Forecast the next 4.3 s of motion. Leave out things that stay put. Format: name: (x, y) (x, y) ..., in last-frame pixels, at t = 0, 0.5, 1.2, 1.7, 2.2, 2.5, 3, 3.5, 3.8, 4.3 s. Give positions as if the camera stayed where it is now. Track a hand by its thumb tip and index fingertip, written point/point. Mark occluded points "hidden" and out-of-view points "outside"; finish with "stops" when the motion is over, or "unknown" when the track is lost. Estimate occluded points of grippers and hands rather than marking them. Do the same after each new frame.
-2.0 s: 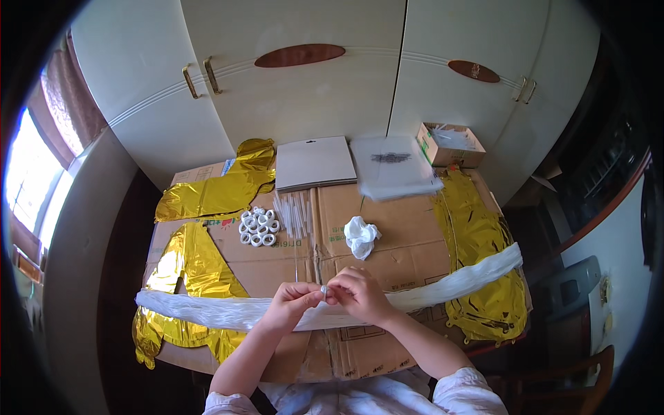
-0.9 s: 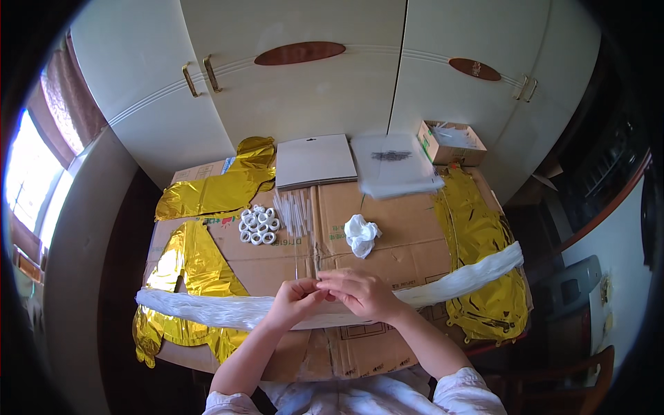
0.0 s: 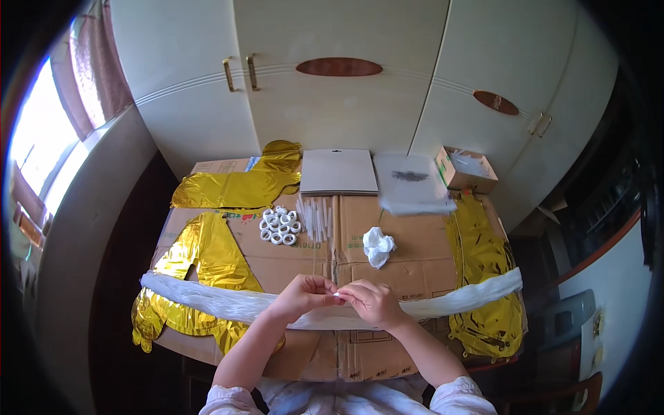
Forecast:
white ribbon coil: (337, 295) (317, 272) (280, 220) (280, 220) hidden hidden hidden hidden hidden hidden
white ribbon strand, wound into a coil: hidden hidden hidden hidden hidden hidden (296, 298) (333, 296) (348, 285) (366, 272)
left hand: (336, 299)/(338, 294) (319, 277)/(318, 267) (256, 242)/(250, 238) (262, 245)/(256, 239) (269, 247)/(263, 241) (271, 248)/(265, 241) (280, 250)/(277, 243) (312, 267)/(317, 270) (329, 284)/(327, 288) (378, 273)/(380, 263)
right hand: (343, 296)/(343, 290) (324, 273)/(321, 265) (281, 223)/(285, 224) (282, 222)/(286, 223) (312, 275)/(315, 273) (311, 299)/(315, 297) (299, 296)/(303, 298) (346, 296)/(350, 299) (370, 284)/(370, 290) (385, 287)/(376, 294)

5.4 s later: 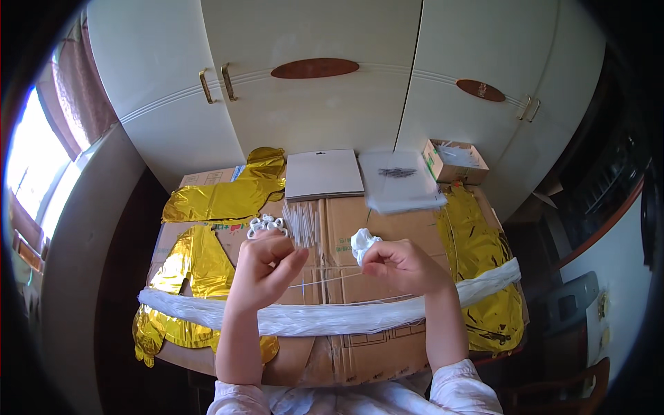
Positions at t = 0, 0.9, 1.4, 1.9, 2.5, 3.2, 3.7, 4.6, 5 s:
white ribbon strand, wound into a coil: (324, 280) (309, 253) (317, 274) (312, 266) (335, 264) (338, 250) (330, 270) (329, 238) (341, 267)
left hand: (301, 252)/(287, 265) (274, 244)/(298, 233) (275, 251)/(296, 279) (288, 254)/(305, 271) (325, 268)/(342, 263) (324, 252)/(333, 244) (320, 272)/(331, 275) (320, 248)/(330, 237) (327, 271)/(337, 262)
right hand: (363, 271)/(366, 269) (346, 273)/(347, 273) (350, 259)/(346, 259) (396, 227)/(386, 238) (372, 231)/(364, 237) (358, 269)/(353, 273) (353, 254)/(347, 256) (342, 274)/(341, 275) (354, 262)/(352, 261)

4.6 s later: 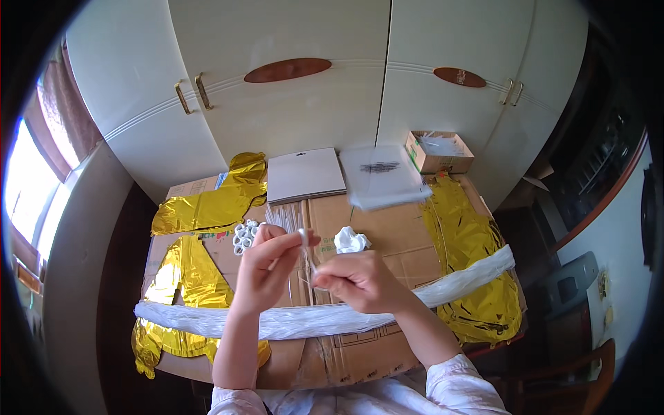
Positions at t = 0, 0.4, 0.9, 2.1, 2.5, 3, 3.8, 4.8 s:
white ribbon strand, wound into a coil: (304, 240) (318, 269) (309, 252) (314, 250) (318, 269) (320, 249) (325, 244) (326, 266)
left hand: (297, 251)/(306, 238) (305, 273)/(314, 264) (306, 264)/(317, 261) (306, 264)/(315, 249) (313, 279)/(321, 275) (313, 263)/(324, 241) (322, 260)/(324, 246) (319, 258)/(322, 266)
right hand: (320, 275)/(319, 276) (330, 262)/(330, 262) (319, 272)/(322, 268) (325, 266)/(325, 261) (330, 258)/(330, 252) (331, 253)/(327, 242) (328, 254)/(339, 250) (328, 263)/(325, 256)

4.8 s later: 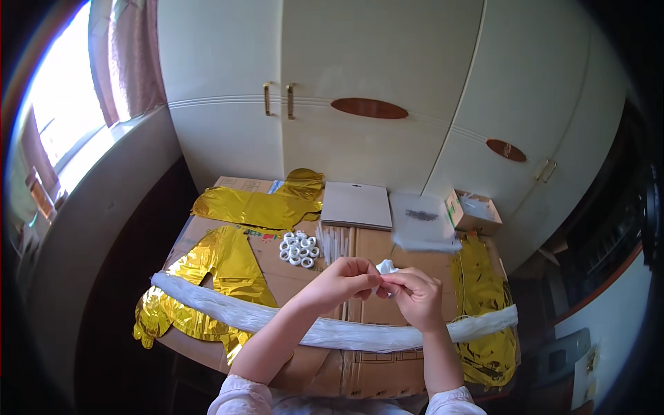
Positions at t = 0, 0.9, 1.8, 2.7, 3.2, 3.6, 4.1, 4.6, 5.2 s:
white ribbon strand, wound into a coil: (383, 285) (300, 247) hidden hidden hidden hidden hidden hidden hidden
white ribbon strand: hidden hidden hidden hidden hidden hidden hidden (304, 306) (384, 305)
left hand: (379, 277)/(379, 284) (246, 210)/(248, 209) (246, 211)/(249, 210) (261, 213)/(263, 213) (268, 217)/(272, 217) (275, 219)/(278, 220) (291, 225)/(293, 226) (306, 229)/(308, 231) (381, 311)/(379, 308)
right hand: (384, 283)/(385, 276) (305, 248)/(305, 245) (307, 260)/(305, 260) (319, 309)/(318, 307) (294, 310)/(298, 308) (293, 310)/(294, 308) (293, 309)/(295, 306) (305, 309)/(305, 305) (387, 317)/(383, 309)

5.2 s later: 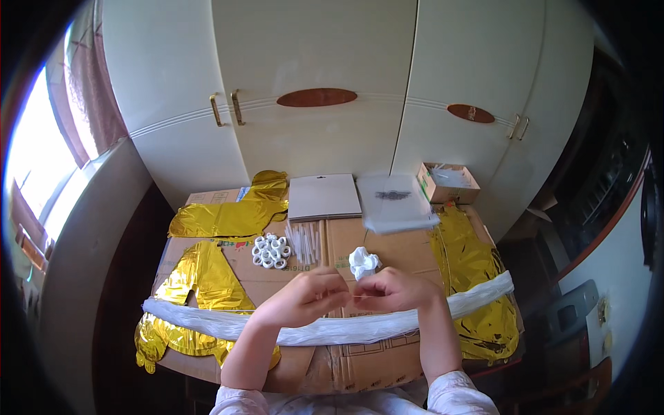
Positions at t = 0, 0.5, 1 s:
white ribbon strand: (353, 296) (332, 290) (336, 268)
left hand: (347, 303)/(347, 300) (306, 275)/(311, 285) (276, 249)/(269, 258)
right hand: (359, 308)/(355, 300) (350, 311)/(341, 311) (380, 270)/(380, 280)

